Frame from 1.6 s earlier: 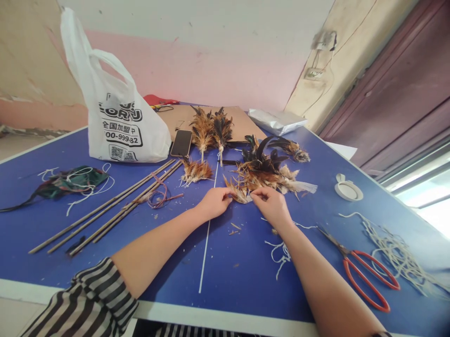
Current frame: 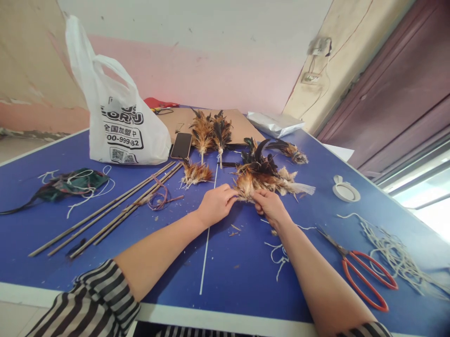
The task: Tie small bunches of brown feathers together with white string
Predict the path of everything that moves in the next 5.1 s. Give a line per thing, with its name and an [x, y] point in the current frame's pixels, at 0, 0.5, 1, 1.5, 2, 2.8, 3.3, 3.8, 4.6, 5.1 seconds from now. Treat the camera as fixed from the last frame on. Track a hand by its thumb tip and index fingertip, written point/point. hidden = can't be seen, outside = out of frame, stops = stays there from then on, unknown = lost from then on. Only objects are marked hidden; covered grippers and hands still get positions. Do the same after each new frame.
tan and cream feather bunch: [245, 187] [243, 190] [247, 189] [249, 186] [255, 179] [240, 184] [241, 182] [236, 184] [246, 180] [252, 181]
left hand: [236, 199]/[238, 198] [240, 210]/[248, 206] [238, 204]/[239, 204] [248, 221]/[251, 207] [241, 197]/[243, 200] [240, 191]/[239, 194] [244, 196]/[243, 199] [243, 193]/[239, 197] [244, 194]/[250, 199] [243, 193]/[242, 196]
right hand: [251, 192]/[253, 197] [246, 195]/[248, 198] [254, 192]/[256, 193] [255, 191]/[257, 193] [260, 187]/[260, 186] [245, 195]/[245, 197] [242, 201]/[241, 204] [245, 197]/[241, 202] [250, 197]/[249, 200] [259, 197]/[259, 203]

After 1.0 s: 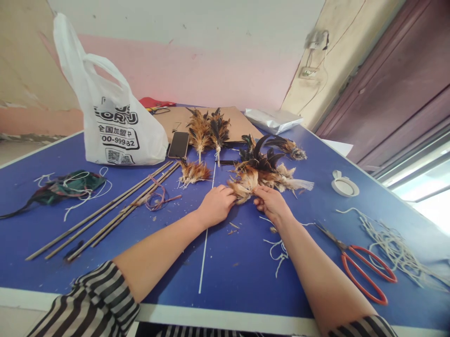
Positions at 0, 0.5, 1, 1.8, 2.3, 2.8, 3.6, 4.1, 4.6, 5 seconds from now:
tan and cream feather bunch: [245, 186] [246, 183] [253, 176] [238, 182] [238, 180] [233, 182] [242, 178] [249, 178] [248, 179] [244, 182]
left hand: [236, 202]/[238, 202] [247, 218]/[249, 204] [239, 195]/[241, 198] [237, 189]/[237, 192] [241, 194]/[241, 196] [240, 191]/[237, 195] [242, 192]/[247, 196] [241, 191]/[239, 194] [240, 188]/[246, 202] [238, 190]/[243, 199]
right hand: [252, 190]/[255, 190] [253, 188]/[255, 190] [257, 185]/[258, 184] [243, 193]/[243, 195] [239, 199]/[239, 201] [243, 195]/[239, 200] [248, 194]/[246, 198] [256, 195]/[257, 201] [255, 195]/[255, 202] [252, 198]/[252, 205]

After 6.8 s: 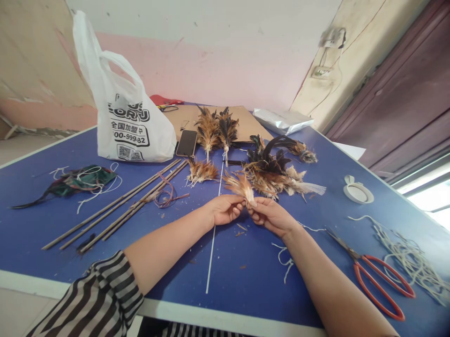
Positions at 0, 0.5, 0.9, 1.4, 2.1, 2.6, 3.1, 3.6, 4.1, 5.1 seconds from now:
tan and cream feather bunch: [243, 189] [236, 198] [250, 184] [247, 188] [241, 188] [236, 186] [234, 183] [238, 185] stops
left hand: [244, 200]/[245, 200] [246, 199]/[243, 198] [252, 197]/[248, 199] [254, 201]/[252, 199] [250, 198]/[249, 199] [241, 190]/[240, 192] [236, 187]/[234, 187] [247, 195]/[247, 195] [250, 197]/[249, 197] [247, 196]/[251, 199]
right hand: [251, 204]/[248, 208] [246, 217]/[245, 222] [257, 194]/[255, 200] [253, 200]/[252, 204] [251, 205]/[248, 211] [251, 208]/[250, 210] [262, 195]/[261, 198] [251, 199]/[248, 200] [248, 202]/[244, 202] [247, 202]/[246, 208]

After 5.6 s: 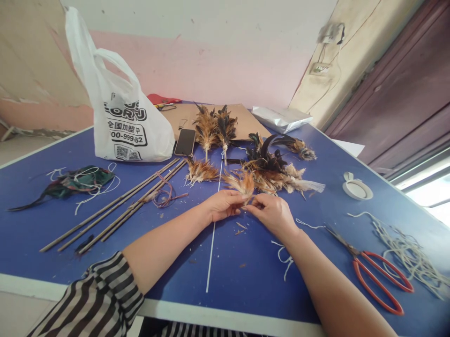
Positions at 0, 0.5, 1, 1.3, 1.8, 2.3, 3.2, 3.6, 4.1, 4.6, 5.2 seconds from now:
tan and cream feather bunch: [244, 186] [244, 186] [256, 190] [256, 190] [237, 178] [249, 185] [262, 190] [261, 190] [217, 156] [219, 155] [237, 171]
left hand: [249, 198]/[250, 199] [248, 197]/[249, 199] [255, 208]/[253, 213] [252, 207]/[250, 213] [244, 191]/[245, 193] [249, 198]/[249, 202] [255, 208]/[254, 212] [251, 206]/[250, 206] [221, 170]/[221, 171] [223, 172]/[224, 173] [240, 188]/[241, 192]
right hand: [247, 206]/[254, 210] [246, 206]/[253, 209] [251, 200]/[251, 203] [250, 197]/[252, 202] [271, 185]/[272, 188] [250, 200]/[252, 200] [253, 197]/[253, 201] [250, 195]/[252, 198] [258, 190]/[257, 191] [228, 210]/[226, 213] [243, 185]/[242, 187]

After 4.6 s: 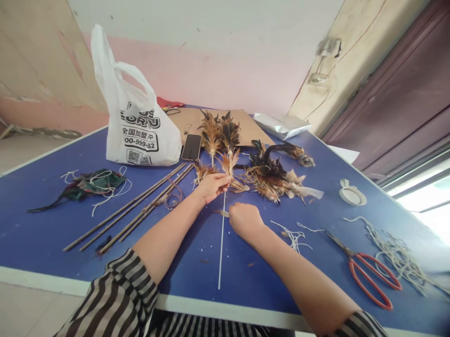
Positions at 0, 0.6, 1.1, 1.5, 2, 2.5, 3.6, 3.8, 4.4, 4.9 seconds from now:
tan and cream feather bunch: [229, 163] [245, 178] [243, 180] [241, 181] [245, 183] [249, 186] [262, 194] [261, 194] [247, 184] [242, 179]
left hand: [232, 179]/[233, 179] [249, 194]/[249, 197] [249, 195]/[247, 200] [246, 194]/[246, 199] [250, 199]/[249, 202] [251, 203]/[249, 207] [257, 212]/[254, 213] [255, 208]/[253, 211] [252, 201]/[251, 204] [244, 192]/[244, 194]
right hand: [236, 213]/[233, 216] [251, 191]/[249, 192] [252, 194]/[249, 194] [252, 200]/[245, 195] [250, 202]/[255, 201] [249, 207]/[255, 205] [254, 202]/[253, 202] [254, 200]/[253, 199] [248, 206]/[254, 201] [252, 202]/[252, 204]

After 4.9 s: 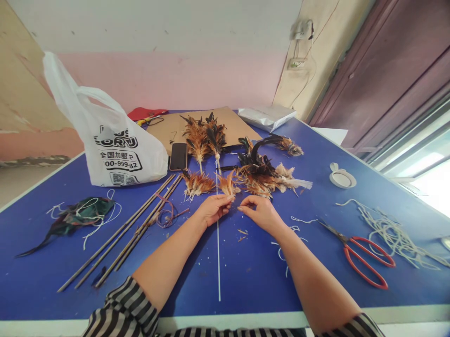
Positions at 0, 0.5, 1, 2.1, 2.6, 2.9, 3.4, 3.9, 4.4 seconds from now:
tan and cream feather bunch: [229, 185] [208, 176] [208, 176] [219, 176] [204, 172] [226, 183] [220, 179] [224, 183] [219, 180]
small tuft of tan feathers: hidden [229, 189] [231, 190] [247, 175] [246, 179] [245, 178] [235, 187] [244, 181] [235, 187]
left hand: [232, 198]/[233, 200] [217, 187]/[219, 188] [216, 187]/[219, 187] [226, 191]/[229, 189] [216, 183]/[218, 182] [232, 196]/[235, 194] [225, 192]/[227, 189] [226, 197]/[230, 194] [222, 192]/[225, 189]
right hand: [242, 207]/[242, 208] [241, 194]/[240, 194] [243, 192]/[242, 193] [250, 187]/[252, 189] [246, 188]/[247, 190] [245, 188]/[245, 191] [242, 196]/[242, 198] [246, 192]/[246, 191] [240, 197]/[241, 200]

